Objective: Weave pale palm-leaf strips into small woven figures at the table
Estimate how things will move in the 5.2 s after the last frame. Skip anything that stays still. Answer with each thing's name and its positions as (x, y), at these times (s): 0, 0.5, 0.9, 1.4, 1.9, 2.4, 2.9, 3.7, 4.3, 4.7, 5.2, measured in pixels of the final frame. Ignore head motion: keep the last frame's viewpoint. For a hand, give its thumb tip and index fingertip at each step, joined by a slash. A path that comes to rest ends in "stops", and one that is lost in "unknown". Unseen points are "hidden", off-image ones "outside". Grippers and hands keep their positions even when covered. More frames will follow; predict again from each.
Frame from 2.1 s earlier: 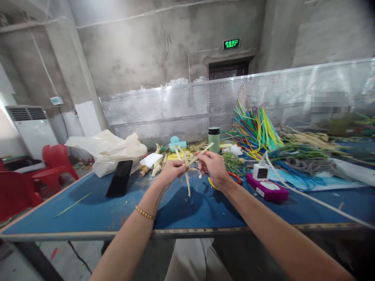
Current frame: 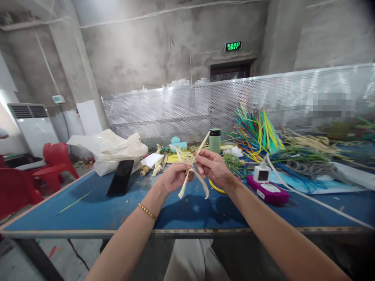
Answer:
left hand: (191, 168)/(192, 169) (191, 167)/(192, 168) (191, 167)/(190, 170) (193, 169)/(189, 172) (193, 169)/(188, 171) (194, 170)/(191, 173) (194, 170)/(191, 172) (192, 166)/(188, 168) (187, 165)/(183, 167) (191, 169)/(186, 170) (190, 163)/(186, 167)
right hand: (198, 157)/(196, 156) (194, 159)/(195, 165) (194, 159)/(196, 166) (210, 144)/(212, 144) (205, 147)/(211, 152) (200, 151)/(205, 156) (195, 158)/(198, 162) (192, 162)/(193, 162) (193, 167)/(192, 166) (196, 169)/(196, 169) (196, 163)/(192, 156)

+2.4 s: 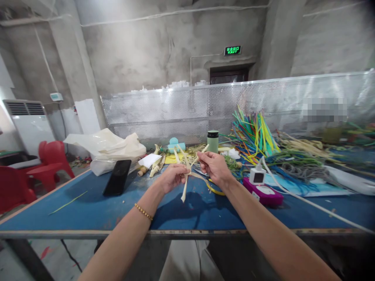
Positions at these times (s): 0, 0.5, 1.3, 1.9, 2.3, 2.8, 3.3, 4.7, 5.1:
left hand: (191, 171)/(188, 174) (191, 171)/(188, 173) (189, 167)/(185, 169) (184, 166)/(180, 168) (188, 170)/(183, 171) (187, 164)/(183, 168) (188, 164)/(185, 169) (191, 166)/(187, 170) (191, 167)/(186, 171)
right hand: (197, 153)/(202, 158) (192, 159)/(195, 163) (189, 163)/(190, 163) (189, 168)/(189, 167) (193, 170)/(192, 170) (193, 164)/(190, 157) (189, 162)/(190, 165) (189, 164)/(191, 166) (190, 161)/(192, 163)

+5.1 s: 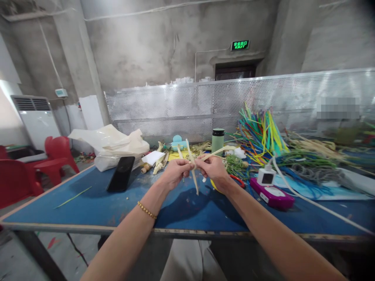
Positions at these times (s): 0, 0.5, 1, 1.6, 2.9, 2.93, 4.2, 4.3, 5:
left hand: (197, 166)/(191, 169) (194, 169)/(188, 171) (190, 172)/(186, 174) stops
right hand: (195, 159)/(198, 162) (204, 163)/(199, 157) (201, 177)/(192, 177) (193, 167)/(193, 171) (210, 151)/(215, 155) (210, 151)/(216, 155) (204, 163)/(199, 156) (203, 164)/(196, 157) (200, 160)/(199, 164)

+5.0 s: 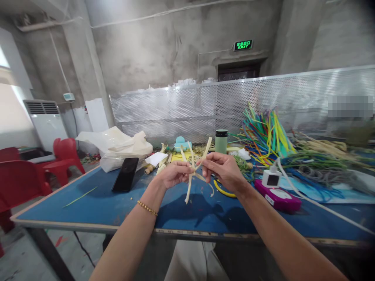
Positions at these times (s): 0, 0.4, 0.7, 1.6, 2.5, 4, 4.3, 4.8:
left hand: (195, 172)/(192, 172) (198, 173)/(193, 174) (198, 172)/(192, 175) (197, 171)/(189, 174) (197, 171)/(190, 174) (199, 174)/(194, 177) (201, 176)/(196, 179) (187, 158)/(184, 160)
right hand: (203, 162)/(202, 165) (202, 161)/(201, 163) (203, 160)/(203, 161) (200, 165)/(202, 169) (200, 166)/(200, 171) (201, 167)/(200, 168) (196, 170)/(196, 172) (190, 174)/(192, 181)

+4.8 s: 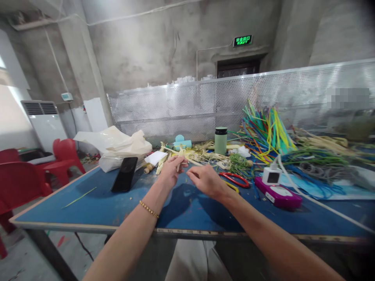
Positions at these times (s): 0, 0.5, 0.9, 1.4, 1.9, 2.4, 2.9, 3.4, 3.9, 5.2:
left hand: (187, 157)/(183, 159) (195, 158)/(193, 161) (192, 155)/(189, 157) (187, 154)/(185, 157) (194, 161)/(193, 163) (192, 159)/(190, 162) (201, 169)/(198, 173) (201, 169)/(196, 178) (199, 165)/(193, 174) (201, 169)/(194, 174)
right hand: (189, 172)/(191, 180) (188, 170)/(192, 181) (184, 178)/(189, 186) (198, 157)/(199, 161) (199, 164)/(198, 169) (198, 164)/(198, 169) (199, 162)/(200, 165) (198, 163)/(201, 169) (196, 160)/(199, 170) (200, 161)/(199, 165)

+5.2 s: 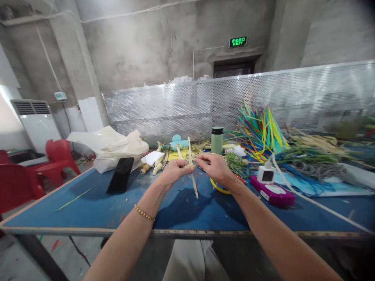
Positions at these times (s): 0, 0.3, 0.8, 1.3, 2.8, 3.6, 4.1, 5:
left hand: (197, 169)/(190, 173) (196, 166)/(191, 173) (196, 168)/(191, 175) (186, 157)/(184, 162) (188, 158)/(187, 159) (192, 163)/(190, 162) (192, 163)/(191, 162) (194, 168)/(193, 170)
right hand: (196, 160)/(195, 164) (194, 162)/(194, 166) (193, 162)/(193, 166) (197, 155)/(197, 160) (186, 170)/(190, 179) (194, 162)/(191, 164) (193, 161)/(192, 163) (190, 160)/(196, 165)

